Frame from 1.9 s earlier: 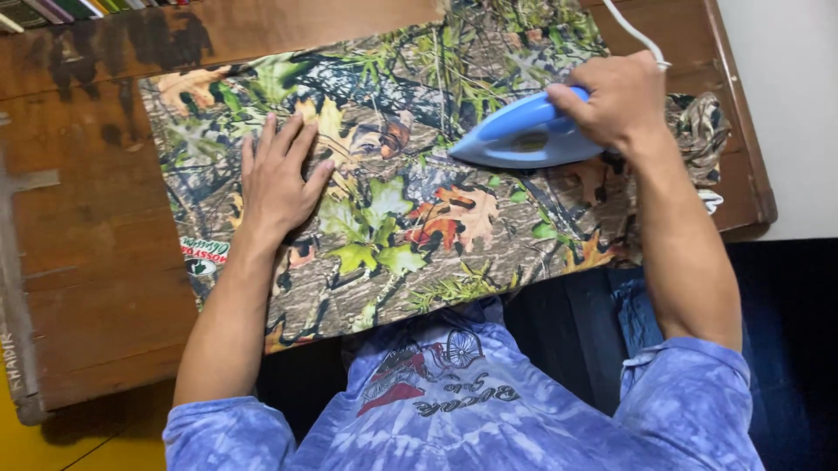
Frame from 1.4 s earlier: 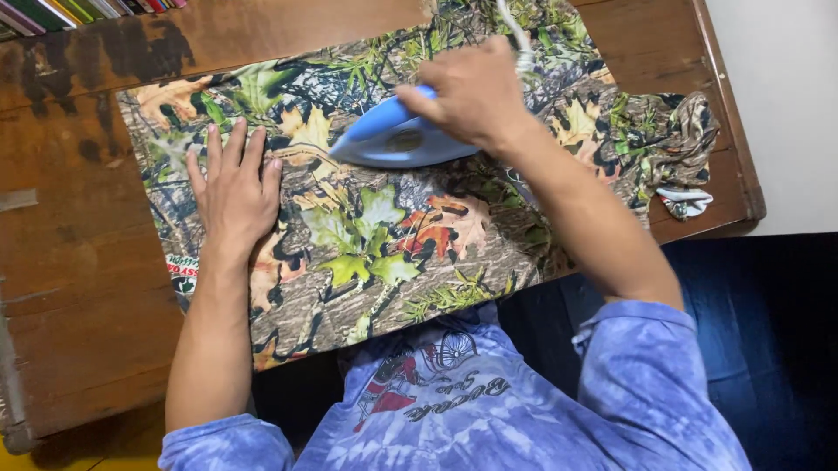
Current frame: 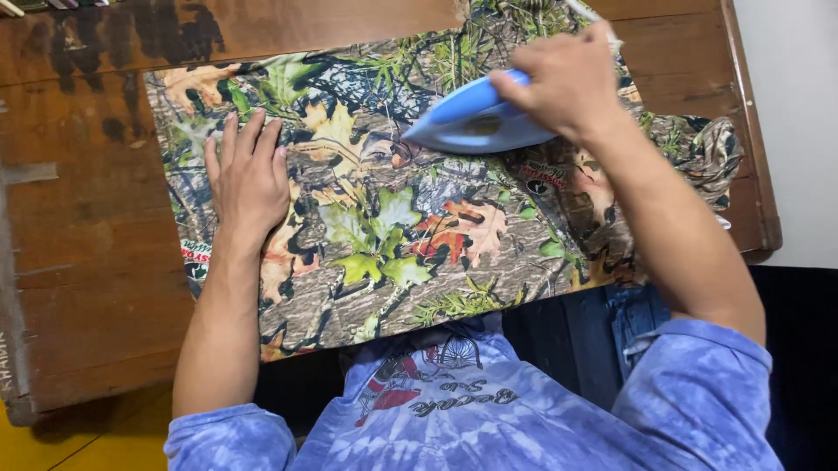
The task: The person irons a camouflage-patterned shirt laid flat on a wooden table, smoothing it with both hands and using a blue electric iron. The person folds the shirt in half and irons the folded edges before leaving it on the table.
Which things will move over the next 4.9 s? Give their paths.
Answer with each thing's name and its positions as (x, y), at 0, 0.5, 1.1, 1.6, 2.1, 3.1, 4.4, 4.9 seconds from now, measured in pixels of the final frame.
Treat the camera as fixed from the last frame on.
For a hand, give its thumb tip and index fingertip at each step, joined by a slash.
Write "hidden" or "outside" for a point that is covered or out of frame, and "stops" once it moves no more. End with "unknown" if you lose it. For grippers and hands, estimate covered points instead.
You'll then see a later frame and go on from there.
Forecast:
blue electric iron: (487, 119) (558, 87) (272, 99) (272, 86) (450, 69) (544, 46) (548, 68) (571, 73)
left hand: (280, 151)/(277, 121) (263, 138)/(251, 105) (176, 108)/(161, 74) (173, 107)/(146, 70) (171, 107)/(148, 72) (443, 89)/(419, 44) (400, 92)/(379, 50) (394, 91)/(378, 52)
right hand: (491, 70)/(533, 91) (576, 29)/(602, 58) (243, 70)/(272, 41) (248, 62)/(270, 29) (449, 36)/(465, 15) (546, 22)/(576, 13) (547, 44)/(585, 46) (580, 45)/(611, 48)

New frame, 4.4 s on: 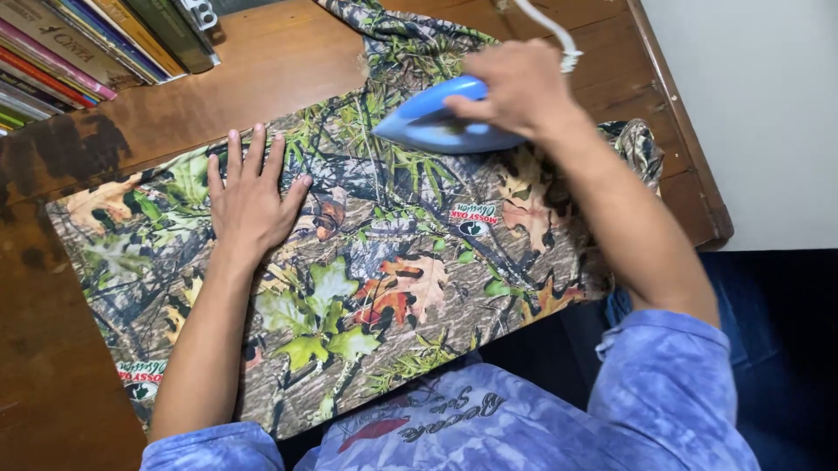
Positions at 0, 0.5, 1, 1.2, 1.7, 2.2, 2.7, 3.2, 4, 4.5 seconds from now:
blue electric iron: (452, 119) (481, 116) (431, 141) (505, 114) (561, 47) outside outside outside stops
left hand: (307, 176)/(281, 135) (300, 176)/(280, 137) (292, 175)/(281, 137) (291, 174)/(280, 137) (294, 175)/(281, 138) (297, 174)/(282, 138) (306, 168)/(291, 134) (501, 115)/(495, 78) (474, 115)/(478, 83) (270, 173)/(228, 135)
right hand: (441, 103)/(481, 95) (475, 96)/(510, 88) (416, 127)/(449, 115) (499, 97)/(530, 84) (577, 32)/(598, 6) outside outside (590, 50)/(609, 23) (535, 96)/(544, 80) (405, 100)/(416, 53)

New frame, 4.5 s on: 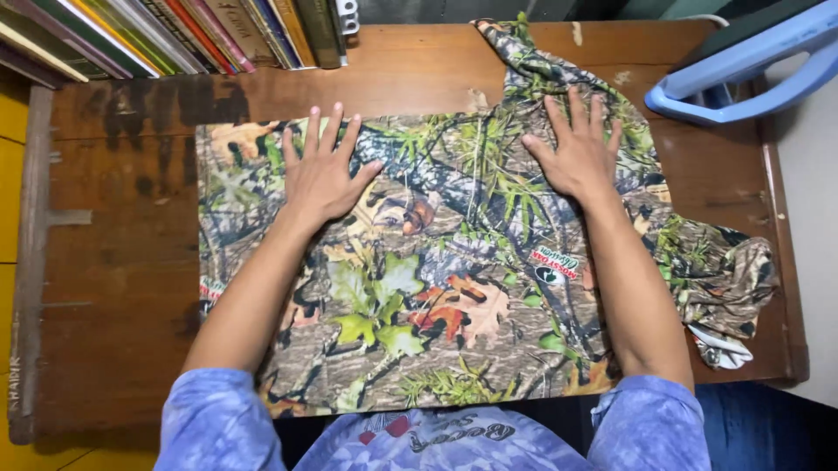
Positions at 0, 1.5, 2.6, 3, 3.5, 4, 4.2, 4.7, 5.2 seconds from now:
camouflage leaf-patterned shirt: (443, 255) (448, 301) (412, 287) (409, 277) (431, 303) (447, 294) (446, 297) stops
left hand: (382, 158)/(358, 114) (320, 252)/(305, 238) (226, 253)/(215, 245) (225, 249)/(219, 239) (348, 213)/(348, 204) (393, 211)/(395, 201) (407, 221)/(403, 203) (388, 191)/(385, 197) (457, 142)/(466, 85)
right hand: (525, 133)/(549, 95) (673, 220)/(683, 212) (274, 264)/(277, 254) (263, 266)/(264, 258) (478, 188)/(481, 180) (489, 224)/(490, 217) (490, 223)/(492, 218) (491, 224)/(492, 219) (525, 217)/(524, 214)

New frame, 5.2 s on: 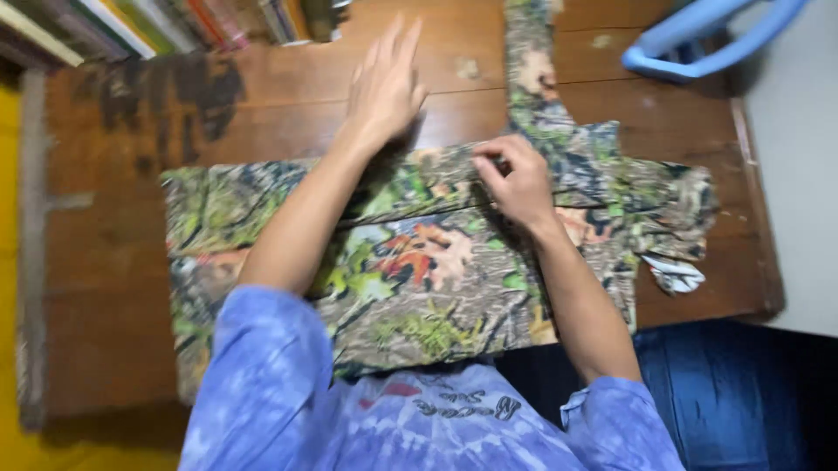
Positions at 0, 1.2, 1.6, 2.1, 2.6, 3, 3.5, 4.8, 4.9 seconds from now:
camouflage leaf-patterned shirt: (412, 251) (433, 257) (425, 257) (420, 248) (411, 257) (411, 248) (411, 249) (417, 265) (418, 258)
left hand: (416, 93)/(419, 35) (507, 194)/(503, 190) (480, 178)/(477, 170) (459, 182)/(448, 136) (450, 217)/(448, 164) (370, 226)/(363, 202) (355, 229)/(345, 223) (484, 204)/(507, 193) (511, 293)/(514, 298)
right hand: (482, 159)/(481, 156) (623, 151)/(629, 151) (615, 120)/(623, 114) (617, 122)/(628, 132) (544, 99)/(554, 96) (453, 210)/(460, 188) (454, 221)/(471, 209) (588, 176)/(589, 161) (611, 152)/(603, 144)

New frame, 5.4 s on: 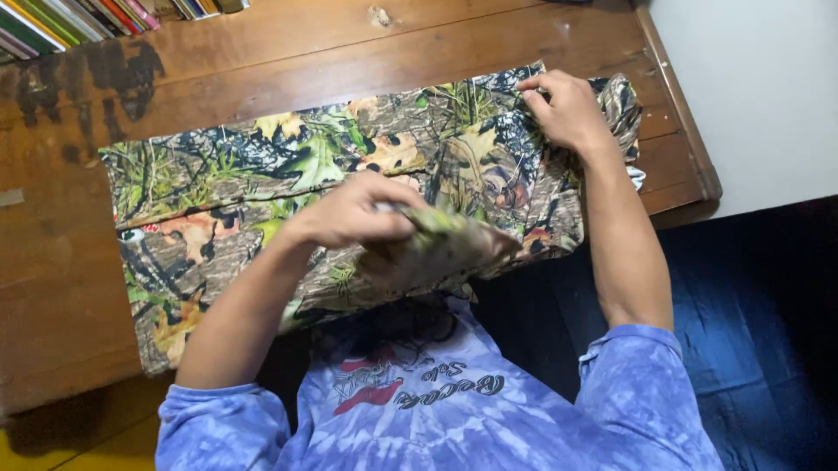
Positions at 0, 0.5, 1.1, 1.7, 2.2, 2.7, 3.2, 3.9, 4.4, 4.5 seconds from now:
camouflage leaf-patterned shirt: (367, 209) (375, 204) (376, 202) (373, 196) (375, 197) (365, 200) (367, 187) (347, 183) (354, 195) (351, 196)
left hand: (408, 227)/(429, 224) (204, 170)/(191, 155) (141, 167)/(147, 144) (153, 149)/(154, 141) (160, 152)/(152, 138) (367, 149)/(357, 118) (177, 145)/(167, 131) (189, 141)/(191, 132) (252, 154)/(250, 134) (310, 157)/(307, 147)
right hand: (525, 91)/(519, 88) (509, 71)/(522, 84) (508, 59)/(521, 77) (524, 71)/(528, 82) (515, 75)/(528, 76) (384, 132)/(375, 103) (272, 129)/(273, 117) (268, 131)/(263, 117) (351, 113)/(344, 97) (439, 87)/(433, 74)

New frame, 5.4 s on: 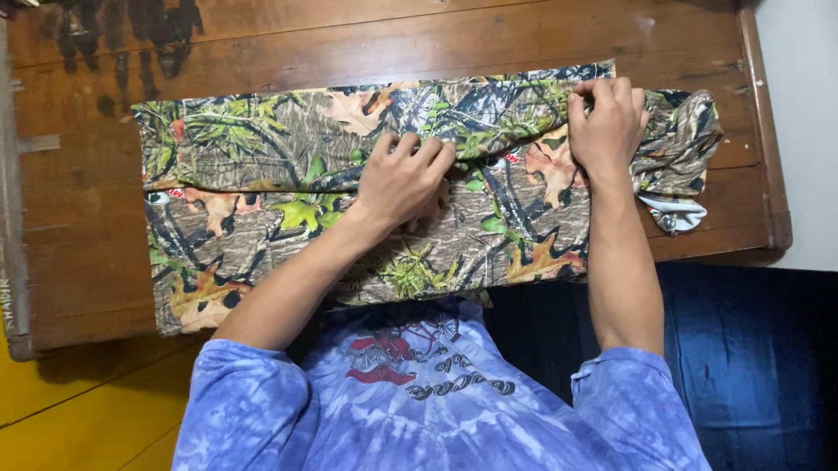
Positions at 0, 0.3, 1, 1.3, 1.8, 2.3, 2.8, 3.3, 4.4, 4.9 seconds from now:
camouflage leaf-patterned shirt: (399, 194) (399, 194) (398, 194) (398, 190) (391, 192) (392, 192) (388, 192) (376, 195) (389, 201) (387, 201)
left hand: (448, 157)/(448, 144) (455, 184)/(471, 173) (479, 199)/(479, 171) (473, 207)/(486, 190) (443, 192)/(450, 167) (415, 186)/(413, 186) (419, 152)/(418, 149) (456, 164)/(456, 119) (430, 188)/(424, 137) (441, 205)/(436, 202)
right hand: (574, 93)/(579, 94) (573, 94)/(579, 95) (574, 91)/(578, 92) (573, 89)/(579, 90) (520, 117)/(529, 82) (450, 194)/(459, 187) (452, 196)/(465, 193) (492, 131)/(517, 95) (439, 130)/(456, 88) (442, 131)/(459, 87)

